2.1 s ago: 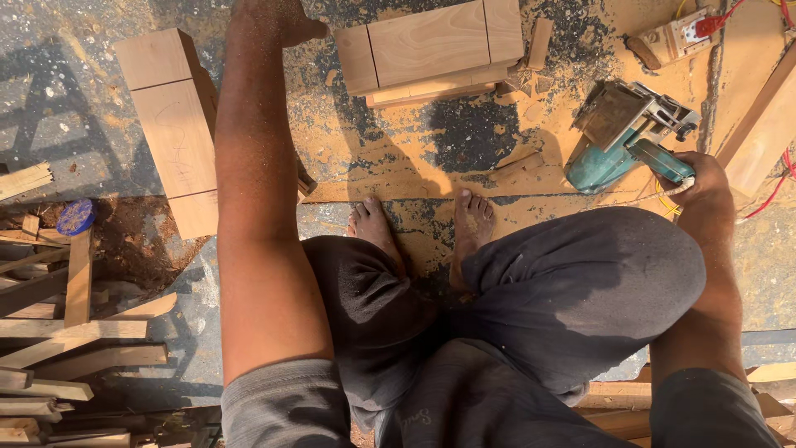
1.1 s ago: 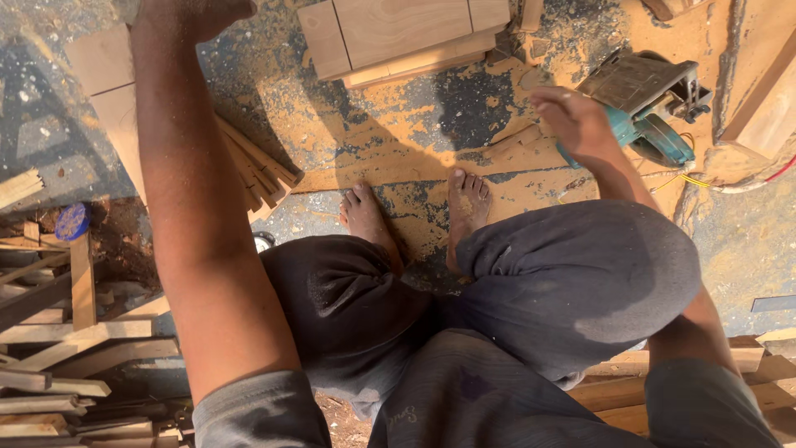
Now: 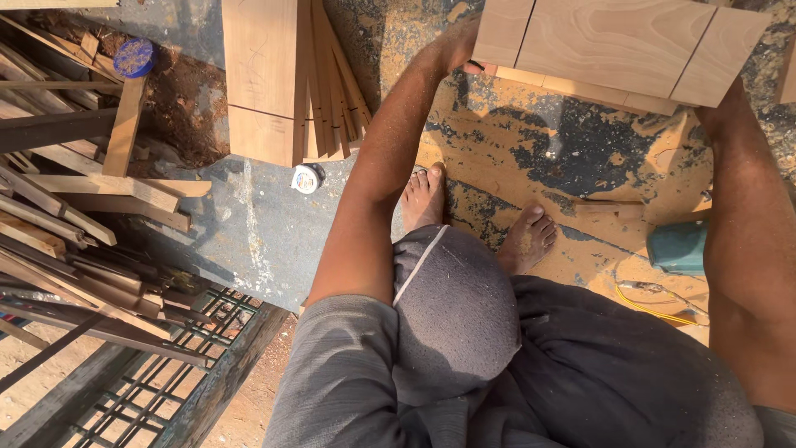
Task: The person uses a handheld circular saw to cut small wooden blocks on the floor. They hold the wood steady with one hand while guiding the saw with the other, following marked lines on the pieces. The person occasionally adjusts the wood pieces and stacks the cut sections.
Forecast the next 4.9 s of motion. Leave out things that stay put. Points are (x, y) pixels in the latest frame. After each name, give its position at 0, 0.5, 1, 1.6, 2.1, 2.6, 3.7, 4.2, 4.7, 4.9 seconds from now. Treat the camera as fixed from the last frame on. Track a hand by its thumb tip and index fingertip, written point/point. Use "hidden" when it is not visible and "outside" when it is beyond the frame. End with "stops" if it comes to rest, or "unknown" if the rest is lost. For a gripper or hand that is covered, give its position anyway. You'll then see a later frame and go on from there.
plain wooden board with two saw cuts: (616, 44) (568, 132) (568, 164) (551, 192) stops
grooved wooden board: (264, 62) (264, 62) (264, 62) (254, 88) (338, 44) (676, 31) (692, 60) (692, 60) (692, 60) hidden
grooved wooden board with pencil scribble: hidden hidden hidden hidden hidden (314, 64) (582, 99) (595, 107) stops
grooved wooden board with pencil scribble: hidden hidden hidden hidden hidden hidden (309, 72) (295, 49) (608, 8) (642, 37)
left hand: (497, 21)/(502, 12) (486, 91)/(487, 85) (462, 112)/(452, 97) (313, 120)/(213, 64) (335, 104)/outside (552, 79)/(651, 2) (553, 116)/(562, 65) (338, 91)/(245, 33) (547, 54)/outside (572, 75)/(633, 16)
right hand: (684, 69)/(695, 45) (638, 152)/(644, 136) (658, 160)/(656, 150) (556, 185)/(558, 160) (543, 188)/(547, 175) (563, 182)/(567, 170) (574, 185)/(574, 177) (568, 186)/(568, 179) (570, 190)/(571, 183) (573, 191)/(576, 184)

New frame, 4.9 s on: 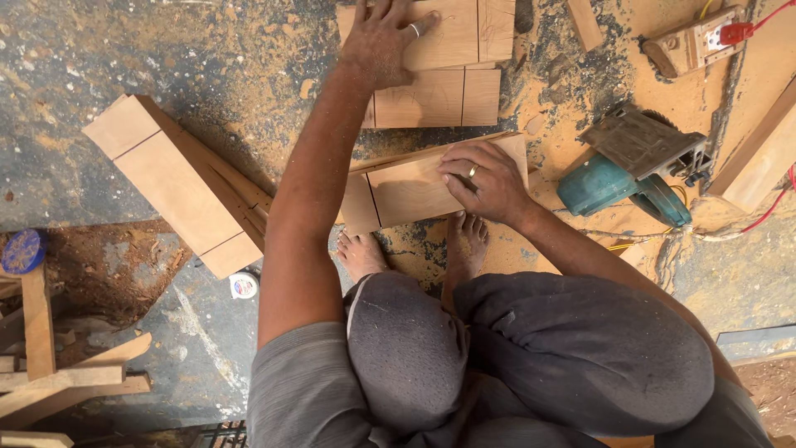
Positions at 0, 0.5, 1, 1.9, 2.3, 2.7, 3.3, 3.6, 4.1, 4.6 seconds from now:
grooved wooden board with pencil scribble: (427, 32) (447, 36) (447, 36) (447, 36) hidden hidden hidden hidden hidden hidden
small bunch of grooved wooden boards: (172, 187) (168, 176) (255, 128) (431, 87) (438, 34) (460, 41) stops
wooden board with wavy pencil marks: hidden hidden hidden (222, 169) (222, 169) (222, 169) (196, 169) (191, 184) (226, 186) (480, 116)
wooden board with several saw cuts: hidden hidden hidden hidden hidden hidden hidden hidden (260, 193) (578, 102)
left hand: (408, 79)/(424, 13) (226, 178)/(122, 174) (278, 175)/(213, 102) (422, 116)/(459, 49) (434, 66)/(456, 14) (258, 134)/(187, 120) (256, 179)/(182, 186) (261, 183)/(180, 189) (256, 206)/(193, 196) (405, 162)/(460, 78)
right hand: (445, 177)/(444, 171) (445, 171)/(443, 167) (470, 182)/(468, 176) (455, 177)/(453, 169) (454, 181)/(451, 175) (454, 159)/(453, 145) (401, 152)/(419, 159) (429, 143)/(430, 123) (485, 217)/(473, 195) (469, 230)/(459, 206)

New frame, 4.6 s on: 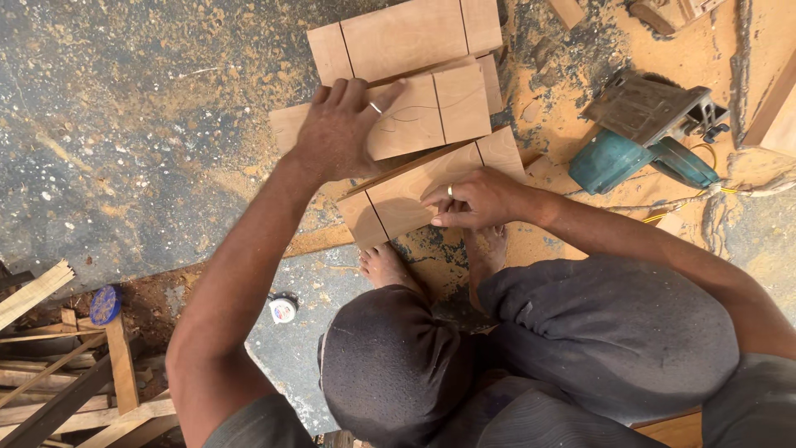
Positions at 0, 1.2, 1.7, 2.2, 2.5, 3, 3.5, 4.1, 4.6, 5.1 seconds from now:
plain wooden board with two saw cuts: (432, 189) (432, 189) (432, 189) (432, 189) (415, 183) (426, 125) (428, 134) (427, 172) (424, 173) (421, 37)
wooden board with wavy pencil marks: (383, 122) (384, 37) (381, 41) (378, 70) stops
wooden board with several saw cuts: (493, 85) (414, 101) stops
left hand: (367, 171)/(398, 82) (397, 90)/(380, 10) (403, 87)/(382, 21) (383, 82)/(345, 40) (322, 212)/(318, 211) (342, 144)/(326, 141) (341, 144)/(333, 142) (351, 202)/(342, 190) (348, 201)/(336, 195) (333, 59)/(299, 48)
right hand: (438, 225)/(427, 203) (426, 213)/(419, 197) (422, 207)/(416, 195) (438, 175)/(431, 172) (504, 127)/(504, 128) (516, 84)/(514, 74) (515, 102)/(520, 91) (502, 131)/(500, 136) (499, 130)/(510, 150) outside

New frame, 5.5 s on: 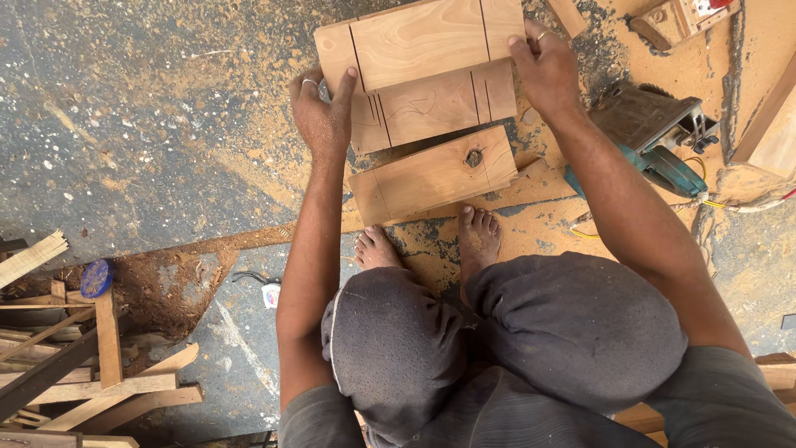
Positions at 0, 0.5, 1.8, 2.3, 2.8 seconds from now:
teal circular saw: (647, 134) (647, 134) (647, 134) (628, 138) (606, 140)
left hand: (350, 68)/(321, 69) (341, 6)/(310, 2) unknown
right hand: (518, 35)/(520, 19) outside (711, 169)/(678, 181) (713, 164)/(651, 166) (687, 154)/(682, 150)

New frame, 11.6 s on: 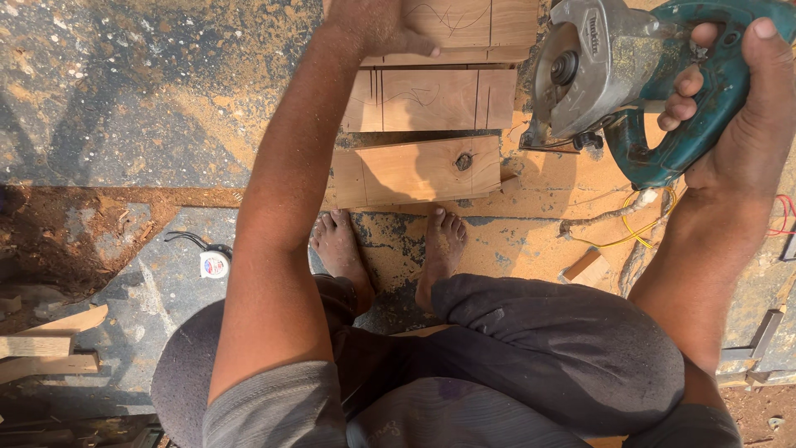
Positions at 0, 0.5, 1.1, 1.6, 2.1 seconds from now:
teal circular saw: (647, 87) (627, 94) (646, 97) (647, 96) (673, 106)
wooden board with wavy pencil marks: (442, 22) (435, 56) (427, 92) (437, 88) (440, 81)
right hand: (759, 54)/(717, 59) (745, 77)/(695, 84) (766, 81)/(719, 86) (765, 71)/(722, 81) outside/(761, 97)

